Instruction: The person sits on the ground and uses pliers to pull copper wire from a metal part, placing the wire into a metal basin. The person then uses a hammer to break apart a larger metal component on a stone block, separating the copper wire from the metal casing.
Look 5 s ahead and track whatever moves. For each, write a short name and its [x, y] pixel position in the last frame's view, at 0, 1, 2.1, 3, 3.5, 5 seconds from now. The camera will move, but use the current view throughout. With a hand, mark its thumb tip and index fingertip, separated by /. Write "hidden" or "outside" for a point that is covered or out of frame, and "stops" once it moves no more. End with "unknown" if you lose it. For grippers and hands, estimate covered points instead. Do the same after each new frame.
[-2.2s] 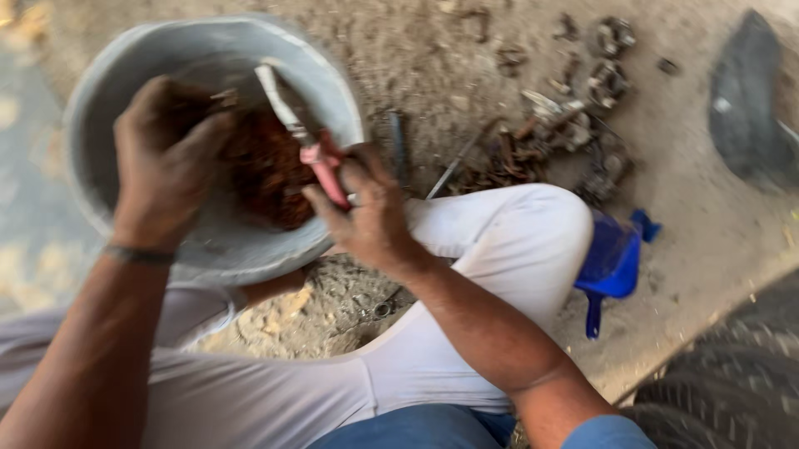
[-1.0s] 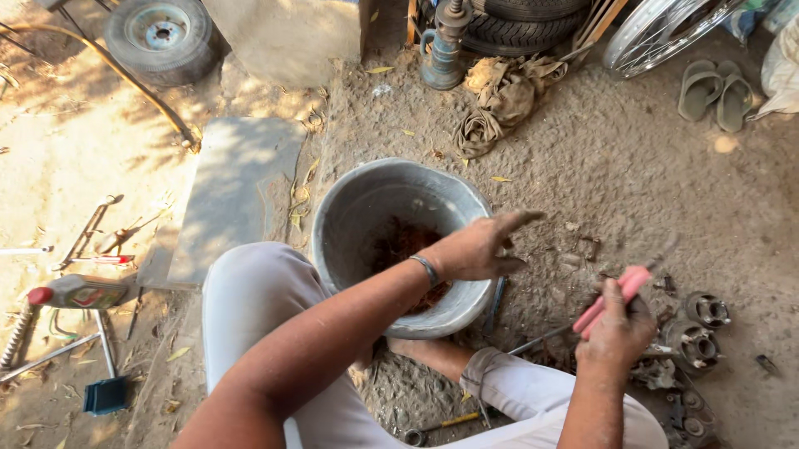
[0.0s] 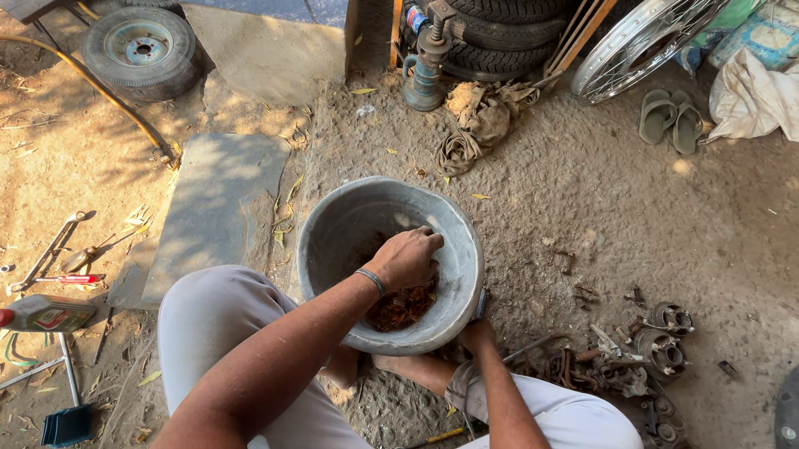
grey metal basin with copper wire: [390, 264] [390, 264] [370, 217] [497, 247] [549, 234] [583, 182]
red-handled pliers: [496, 318] [440, 311] stops
left hand: [432, 264]/[434, 248] [386, 269]/[388, 259] [290, 236]/[286, 228] [473, 228]/[466, 235] [457, 237]/[460, 226] [519, 158]/[503, 152]
right hand: [452, 316]/[457, 329] [555, 309]/[564, 309] [534, 445]/outside outside outside [544, 233]/[543, 238]

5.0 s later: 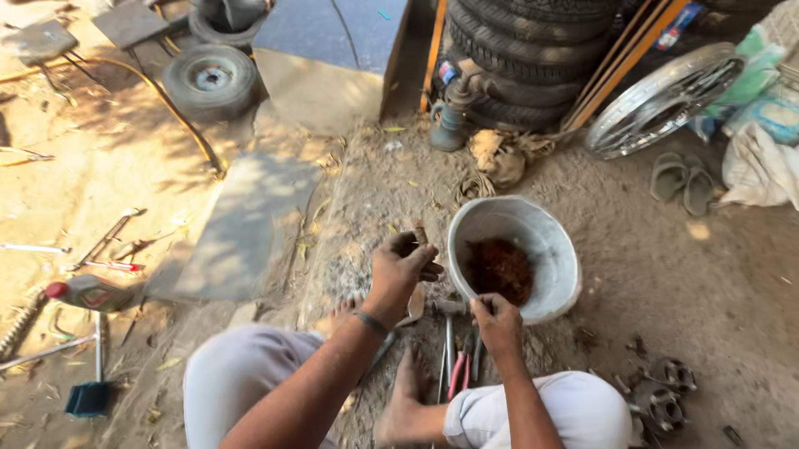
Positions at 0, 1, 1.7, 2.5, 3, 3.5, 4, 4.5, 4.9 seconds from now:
grey metal basin with copper wire: [514, 259] [493, 267] stops
red-handled pliers: [461, 367] [459, 377] [470, 362] [456, 347] stops
steel-handled hammer: [448, 334] [448, 334] [448, 334] [444, 300] [435, 329] [434, 369] [434, 369] [437, 364] [439, 326]
small copper-wound metal part: [419, 233] [407, 309] [409, 306] stops
left hand: [434, 242]/[429, 233] [406, 316]/[400, 311] [413, 322]/[403, 308] [413, 321]/[404, 316] [408, 322]/[403, 321] [415, 317]/[408, 307] [414, 318]/[405, 311] [410, 314]/[406, 313] [414, 314]/[406, 305]
right hand: [473, 300]/[473, 304] [459, 362]/[466, 365] [440, 367]/[458, 357] [440, 320]/[440, 331] [424, 338]/[428, 362] [446, 337]/[445, 352] [566, 332]/[548, 334] [429, 373]/[449, 369] [437, 328]/[436, 341]

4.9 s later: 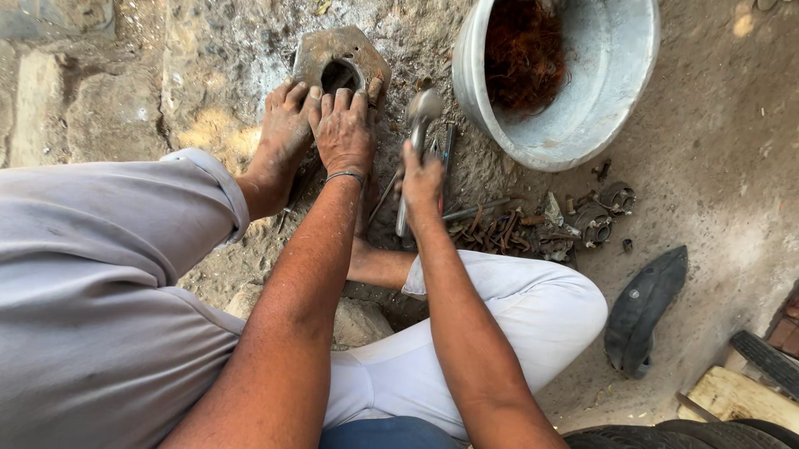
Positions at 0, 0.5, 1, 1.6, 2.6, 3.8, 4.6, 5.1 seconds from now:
steel-handled hammer: [416, 140] [423, 125] [417, 121] [413, 117] [641, 100] [690, 110] [425, 111] [535, 126]
left hand: [373, 106]/[362, 90] [366, 101]/[364, 96] [373, 108]/[366, 101] [371, 109]/[366, 100] [379, 113]/[372, 104] stops
right hand: [407, 136]/[402, 152] [417, 115]/[405, 143] [400, 98]/[392, 120] [393, 104]/[393, 129] [558, 115]/[529, 107] [601, 130]/[555, 116] [400, 107]/[404, 126] [489, 134]/[467, 139]

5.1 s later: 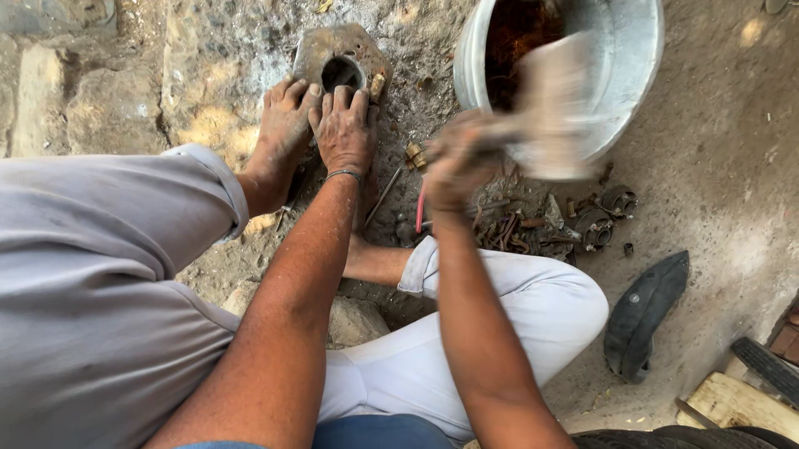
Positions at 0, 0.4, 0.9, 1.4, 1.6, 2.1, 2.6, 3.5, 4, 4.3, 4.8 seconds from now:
steel-handled hammer: [524, 122] [469, 101] [462, 113] [520, 64] [669, 167] [646, 94] [465, 98] [714, 172] [590, 63] [495, 140] [684, 165]
left hand: [376, 103]/[368, 94] [367, 85]/[384, 59] [377, 93]/[366, 76] [369, 92]/[363, 78] [372, 91]/[364, 80] [372, 91]/[363, 77] [375, 86]/[363, 69] [387, 91]/[370, 78] [383, 96]/[371, 80] [378, 94]/[370, 80] [384, 102]/[372, 86]
right hand: [479, 130]/[457, 135] [443, 136]/[445, 150] [432, 140]/[428, 153] [483, 103]/[457, 126] [563, 108]/[533, 127] [539, 92]/[522, 117] [422, 125]/[435, 145] [655, 99]/[630, 107] [503, 90]/[496, 125] [425, 115]/[430, 132] [550, 93]/[524, 111]

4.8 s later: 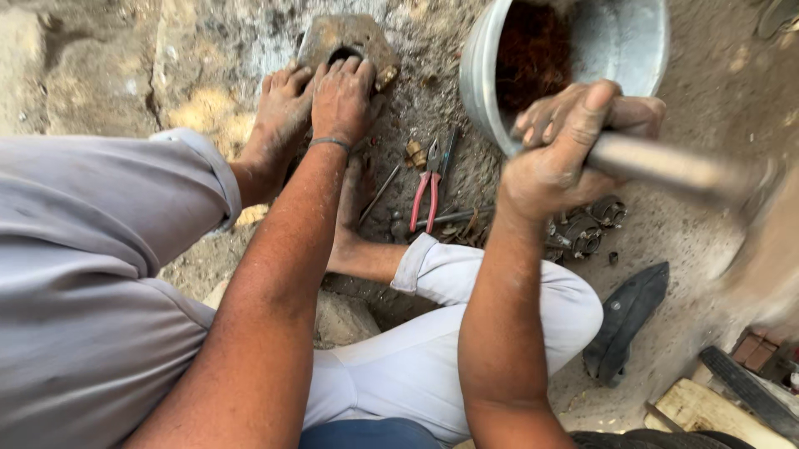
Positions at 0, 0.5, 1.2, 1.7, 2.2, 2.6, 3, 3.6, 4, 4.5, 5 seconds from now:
steel-handled hammer: [693, 177] [559, 83] [669, 88] [450, 82] [412, 123] [492, 112] [482, 106] [432, 104] [560, 148] [663, 96] [453, 81]
left hand: [383, 92]/[371, 75] [381, 85]/[371, 72] [377, 86]/[372, 68] [383, 89]/[372, 73] [384, 89]/[372, 73] [391, 80]/[376, 76] [401, 72]/[376, 57] [389, 81]/[375, 68] [393, 85]/[377, 71] [389, 85]/[376, 74] [397, 67]/[380, 37]
right hand: [561, 93]/[531, 111] [481, 96]/[493, 117] [538, 92]/[541, 89] [418, 119]/[432, 129] [384, 143]/[399, 151] [431, 147]/[444, 159] [433, 144]/[454, 154] [399, 134]/[414, 143] [458, 95]/[459, 100] [525, 84]/[511, 111] [419, 134]/[434, 143]

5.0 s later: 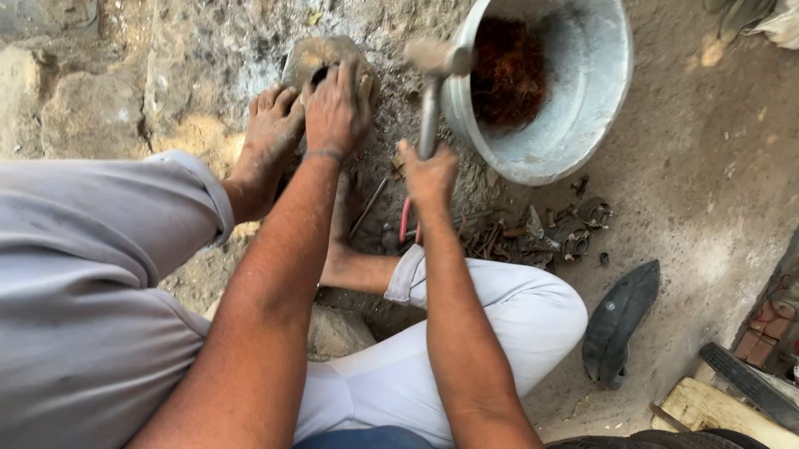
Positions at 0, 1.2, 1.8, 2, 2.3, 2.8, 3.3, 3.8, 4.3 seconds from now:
steel-handled hammer: [432, 94] [601, 80] [510, 73] [653, 179] [399, 133] [383, 184] [381, 182] [409, 163] [510, 263]
dark steel chisel: hidden hidden hidden hidden hidden hidden hidden [298, 141] [369, 85]
left hand: [376, 82]/[359, 54] [368, 92]/[354, 75] [367, 94]/[355, 81] [370, 93]/[355, 84] [367, 95]/[354, 81] [371, 111]/[353, 91] [326, 155]/[323, 154] [315, 169]/[305, 168] [387, 117]/[385, 103]
right hand: [402, 145]/[418, 153] [506, 94]/[501, 111] [460, 102]/[464, 132] [522, 86]/[512, 100] [363, 163]/[374, 176] [351, 196]/[372, 207] [354, 191]/[367, 205] [387, 162]/[388, 172] [468, 288]/[466, 286]

